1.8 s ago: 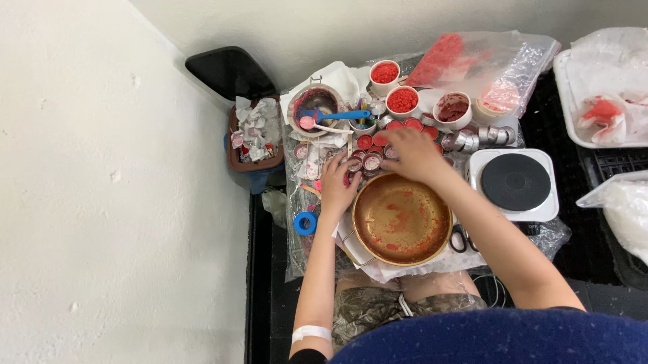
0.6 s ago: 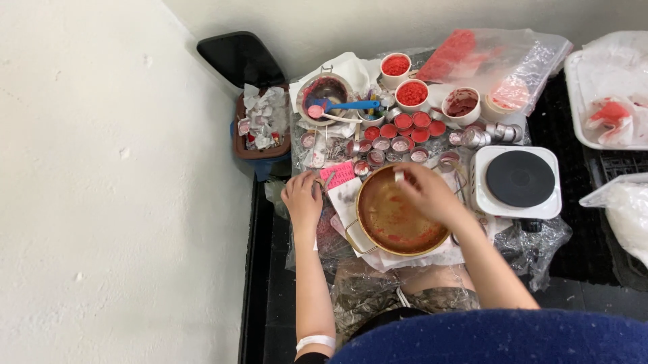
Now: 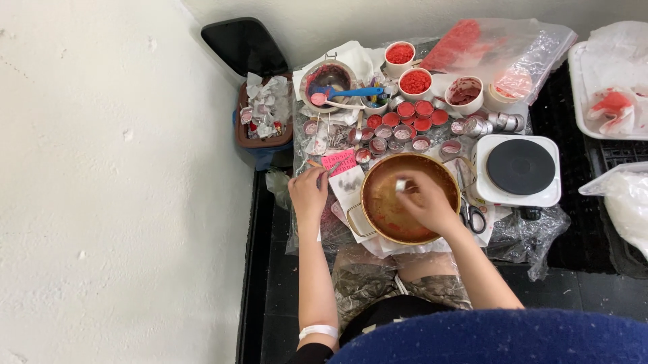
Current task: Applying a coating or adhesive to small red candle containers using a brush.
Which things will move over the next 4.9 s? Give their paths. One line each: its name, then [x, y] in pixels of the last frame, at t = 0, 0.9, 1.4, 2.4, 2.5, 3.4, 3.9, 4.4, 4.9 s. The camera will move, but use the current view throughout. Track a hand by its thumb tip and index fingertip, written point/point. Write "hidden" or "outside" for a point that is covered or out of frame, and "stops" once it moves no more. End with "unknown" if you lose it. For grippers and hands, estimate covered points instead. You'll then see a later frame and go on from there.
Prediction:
small aluminium tealight cup: [402, 186] [413, 177] [410, 184] [400, 180] stops
thin metal pick: hidden [396, 163] [413, 160] [411, 179] [410, 177] [401, 181] stops
left hand: [325, 174]/[323, 171] [393, 181]/[390, 169] [417, 199]/[407, 170] [403, 192]/[397, 165] stops
right hand: [396, 199]/[396, 180] [425, 178]/[416, 166] [418, 191]/[413, 172] [419, 183]/[416, 176] [416, 181]/[414, 175] [408, 188]/[406, 179] [409, 188]/[408, 179] [406, 192]/[403, 183] [411, 188]/[408, 178]

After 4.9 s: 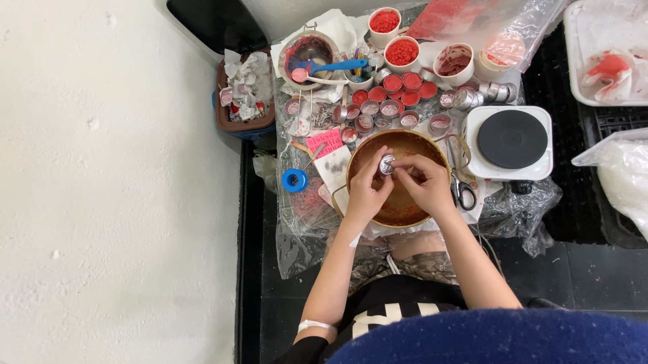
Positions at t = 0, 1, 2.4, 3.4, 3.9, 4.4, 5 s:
small aluminium tealight cup: [387, 164] [386, 165] [379, 172] stops
left hand: [389, 176]/[384, 145] [388, 176]/[381, 146] [390, 176]/[373, 160] [384, 179]/[377, 151] stops
right hand: [401, 171]/[398, 162] [397, 174]/[393, 166] [400, 173]/[399, 167] [395, 180]/[393, 172] [397, 173]/[396, 166] [397, 176]/[394, 169] [396, 180]/[392, 174]

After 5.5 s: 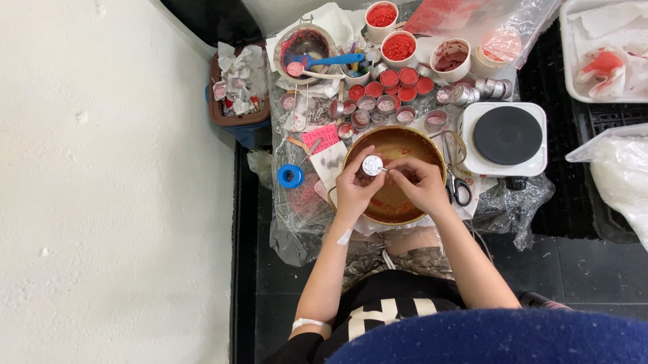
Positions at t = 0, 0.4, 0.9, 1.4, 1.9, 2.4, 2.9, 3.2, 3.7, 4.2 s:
left hand: [384, 173]/[373, 147] [382, 172]/[371, 146] [381, 174]/[369, 149] [380, 176]/[368, 147] [371, 173]/[362, 144] [372, 167]/[359, 139] [373, 171]/[361, 140] [376, 171]/[363, 141] [379, 171]/[367, 143] [383, 174]/[372, 144]

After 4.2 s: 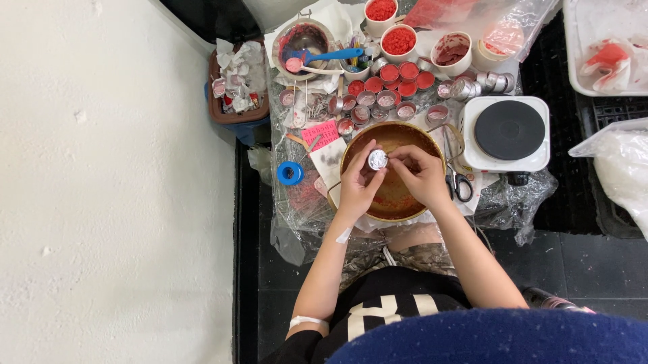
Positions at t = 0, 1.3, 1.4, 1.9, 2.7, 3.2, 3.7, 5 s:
left hand: [384, 170]/[373, 139] [387, 177]/[384, 149] [387, 177]/[384, 150] [388, 176]/[383, 149] [386, 177]/[380, 151] [385, 177]/[381, 152] [386, 176]/[382, 153] [378, 170]/[366, 142]

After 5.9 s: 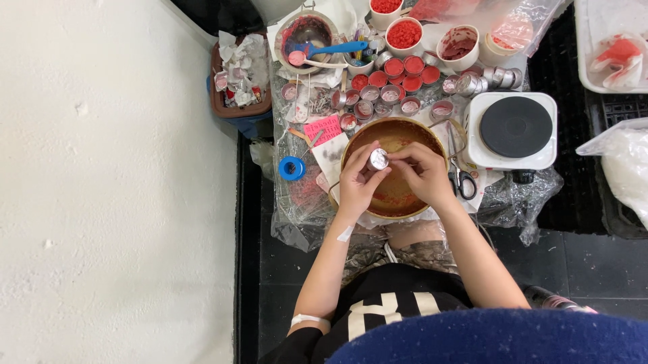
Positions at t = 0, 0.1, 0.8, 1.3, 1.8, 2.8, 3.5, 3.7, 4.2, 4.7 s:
thin metal pick: [389, 157] [388, 157] [385, 162] [387, 167] [391, 156] [384, 155] [382, 157] [387, 158] [401, 151] [388, 159]
left hand: [387, 171]/[377, 142] [387, 171]/[377, 143] [386, 172]/[376, 145] [388, 175]/[379, 146] [389, 172]/[380, 142] [369, 161]/[372, 144] [379, 170]/[369, 151] [383, 171]/[369, 146] [382, 171]/[377, 156] [379, 168]/[375, 156]
right hand: [393, 164]/[390, 157] [394, 163]/[391, 155] [393, 165]/[390, 160] [394, 171]/[389, 168] [398, 162]/[396, 157] [394, 162]/[391, 156] [385, 168]/[391, 159] [388, 166]/[391, 160] [405, 155]/[408, 145] [394, 164]/[392, 158]

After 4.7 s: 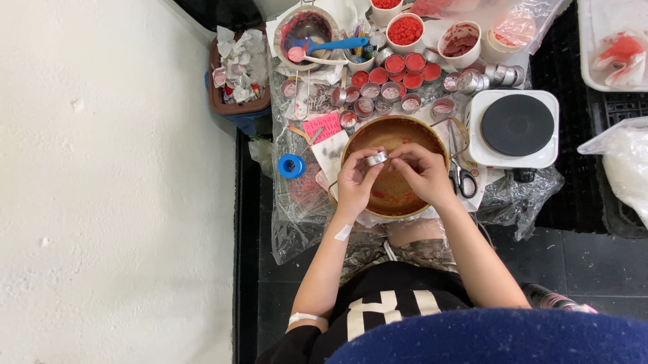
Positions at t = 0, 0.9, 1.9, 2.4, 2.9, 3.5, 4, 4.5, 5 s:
left hand: [380, 166]/[376, 154] [384, 169]/[378, 159] [386, 169]/[378, 161] [385, 169]/[373, 164] [387, 172]/[381, 152] [388, 170]/[381, 151] [393, 171]/[384, 150] stops

